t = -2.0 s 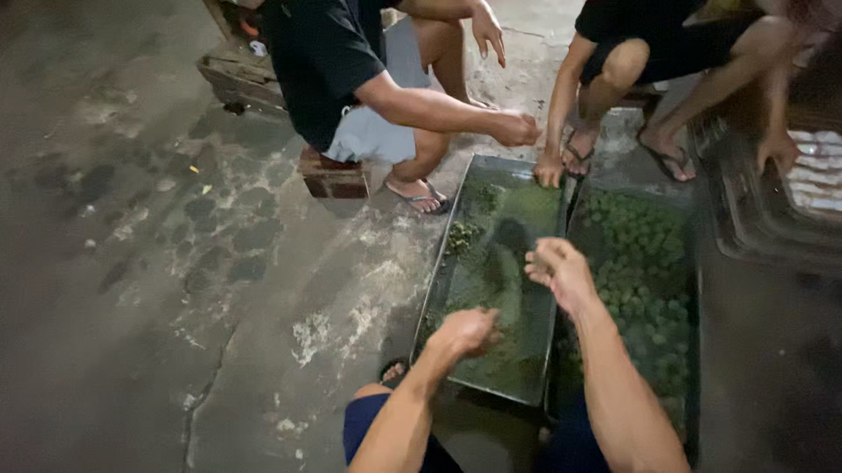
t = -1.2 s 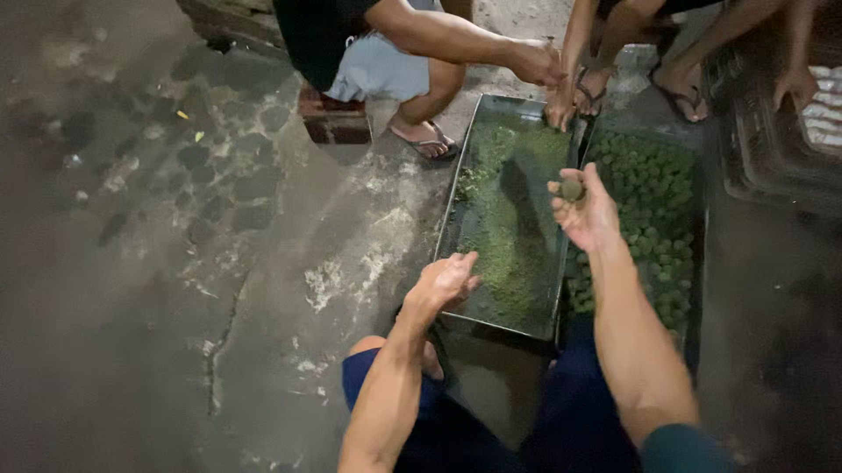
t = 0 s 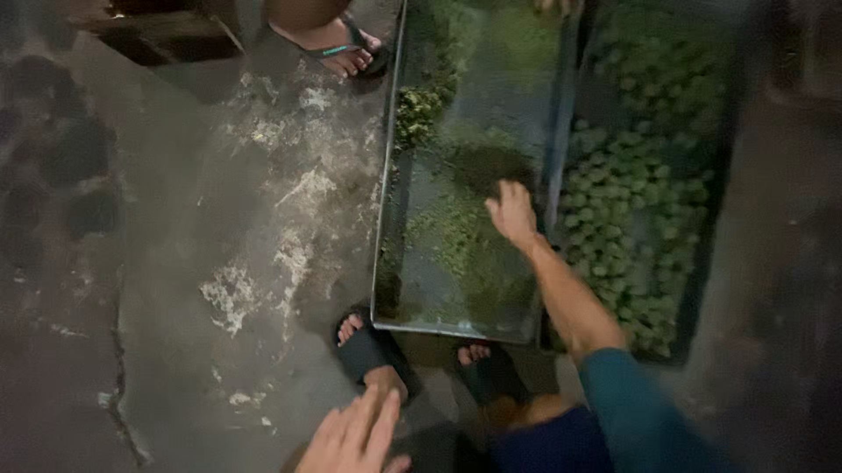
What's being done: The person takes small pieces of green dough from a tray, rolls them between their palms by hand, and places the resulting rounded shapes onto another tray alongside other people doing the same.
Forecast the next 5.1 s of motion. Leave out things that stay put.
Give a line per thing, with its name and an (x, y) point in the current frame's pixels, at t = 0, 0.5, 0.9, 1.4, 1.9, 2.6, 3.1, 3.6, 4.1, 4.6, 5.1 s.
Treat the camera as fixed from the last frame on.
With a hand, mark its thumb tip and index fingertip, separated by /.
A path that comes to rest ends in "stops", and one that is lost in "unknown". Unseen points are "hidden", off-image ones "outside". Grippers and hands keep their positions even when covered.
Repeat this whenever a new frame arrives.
pile of green dough crumbs: (467, 230) (452, 229) (463, 218) (469, 254) (485, 248) (499, 270) (496, 272) (493, 289) (495, 302) (492, 311) (488, 359)
right hand: (483, 206)/(497, 187) (439, 171)/(451, 147) (434, 105)/(439, 69) (435, 240)/(435, 223) (445, 301)/(436, 298) (473, 247)/(468, 229) (513, 316)/(500, 301) (520, 317)/(502, 295) (518, 321)/(521, 316) (504, 302)/(505, 284) (504, 310)/(504, 285)

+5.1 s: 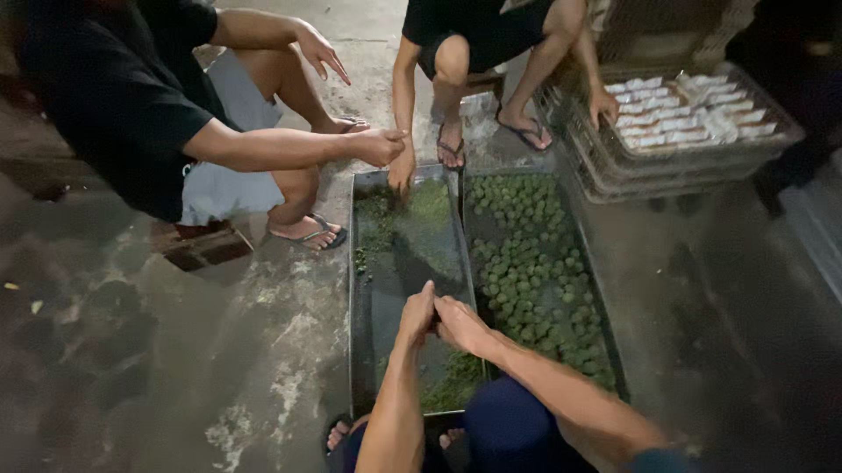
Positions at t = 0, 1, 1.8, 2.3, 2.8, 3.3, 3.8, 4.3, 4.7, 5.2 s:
green dough piece: hidden hidden (414, 306) (418, 325) hidden hidden hidden hidden hidden hidden
left hand: (427, 281)/(436, 300) (422, 278)/(422, 293) (413, 290)/(417, 292) (415, 293)/(420, 303) (422, 292)/(425, 300) (419, 287)/(421, 300) (422, 300)/(422, 304) (417, 300)/(421, 305) (415, 284)/(416, 298) (418, 295)/(422, 295)
right hand: (438, 320)/(434, 306) (432, 296)/(439, 291) (438, 279)/(441, 275) (433, 290)/(440, 283) (437, 279)/(451, 288) (440, 261)/(446, 280) (438, 290)/(437, 287) (427, 279)/(432, 275) (427, 266)/(438, 282) (430, 284)/(435, 283)

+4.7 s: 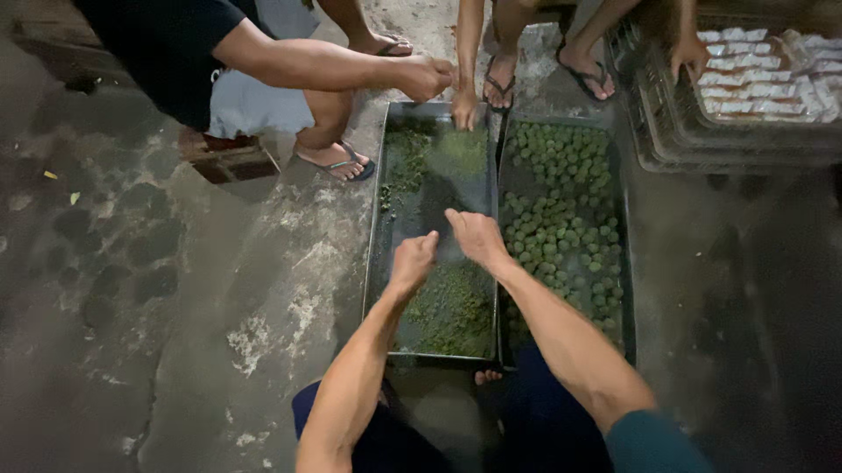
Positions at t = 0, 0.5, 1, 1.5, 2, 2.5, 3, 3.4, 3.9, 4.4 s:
green dough ball: hidden hidden (471, 225) (463, 235) hidden hidden hidden (462, 227) (453, 238) hidden
right hand: (450, 216)/(457, 235) (450, 234)/(454, 235) (471, 205)/(464, 211) (454, 231)/(457, 230) (449, 215)/(461, 232) (463, 195)/(464, 225) (446, 219)/(454, 230) (461, 208)/(457, 216) (460, 215)/(459, 223) (477, 199)/(477, 224)

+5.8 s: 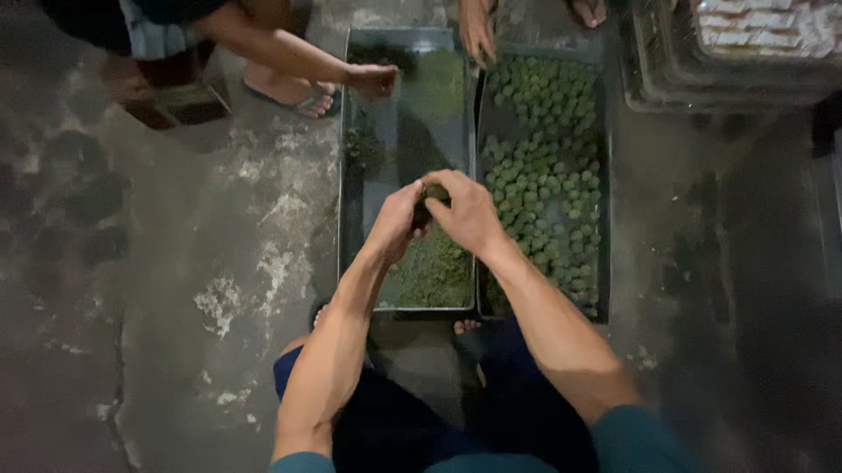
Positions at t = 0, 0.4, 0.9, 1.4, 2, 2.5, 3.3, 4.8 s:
green dough ball: (435, 197) (424, 198) (435, 201) (468, 168) (450, 168) (439, 177) (446, 181) (445, 168)
green dough piece: hidden hidden hidden hidden hidden (391, 189) (377, 200) (389, 194)
left hand: (419, 185)/(436, 200) (410, 190)/(417, 206) (407, 176)/(414, 192) (400, 170)/(409, 199) (371, 164)/(388, 189) (377, 165)/(399, 172) (359, 165)/(377, 191) (373, 169)/(391, 181)
right hand: (429, 201)/(429, 180) (415, 201)/(414, 188) (436, 165)/(439, 196) (474, 145)/(464, 155) (461, 148)/(450, 154) (452, 146)/(444, 158) (452, 146)/(449, 171) (438, 150)/(436, 163)

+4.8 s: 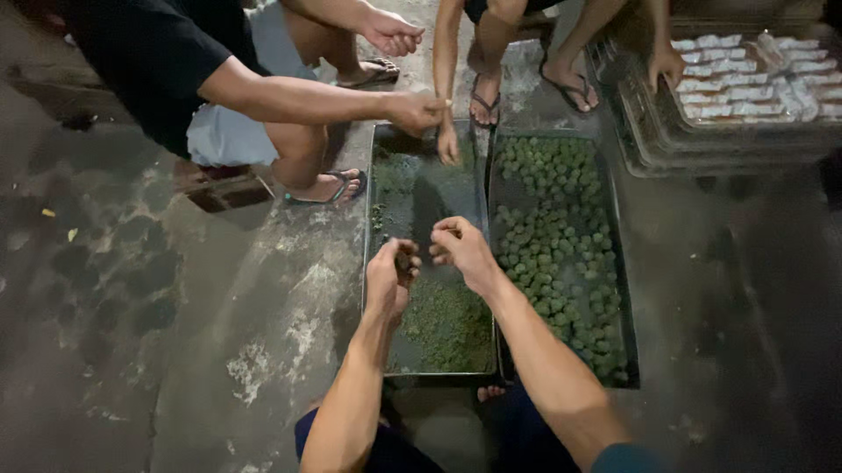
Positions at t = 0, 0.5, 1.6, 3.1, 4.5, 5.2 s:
pile of green dough crumbs: (445, 326) (445, 326) (451, 304) (433, 329) stops
crumbly green dough clump: hidden hidden hidden (427, 307) (415, 268) (419, 262)
left hand: (389, 239)/(404, 249) (386, 242)/(407, 256) (426, 266)/(417, 252) (409, 283)/(404, 292) (413, 270)/(413, 278) (417, 266)/(417, 264)
right hand: (443, 221)/(442, 232) (431, 246)/(431, 245) (483, 297)/(483, 284) (432, 311)/(426, 300) (433, 279)/(434, 269) (433, 270)/(438, 266)

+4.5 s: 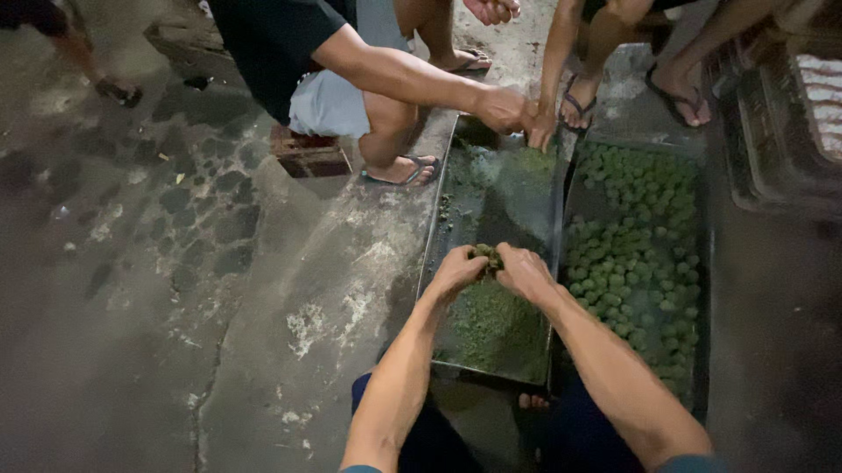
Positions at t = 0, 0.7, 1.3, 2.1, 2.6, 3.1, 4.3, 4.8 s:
left hand: (483, 259)/(480, 268) (488, 256)/(487, 254) (486, 261)/(477, 262) (483, 251)/(480, 263) (477, 249)/(483, 255) (476, 247)/(483, 251) (482, 243)/(483, 260) (478, 234)/(481, 256)
right hand: (503, 272)/(506, 261) (504, 263)/(509, 259) (497, 263)/(498, 253) (497, 250)/(501, 251) (506, 234)/(502, 236) (495, 252)/(497, 248) (508, 263)/(516, 259) (509, 263)/(519, 268)

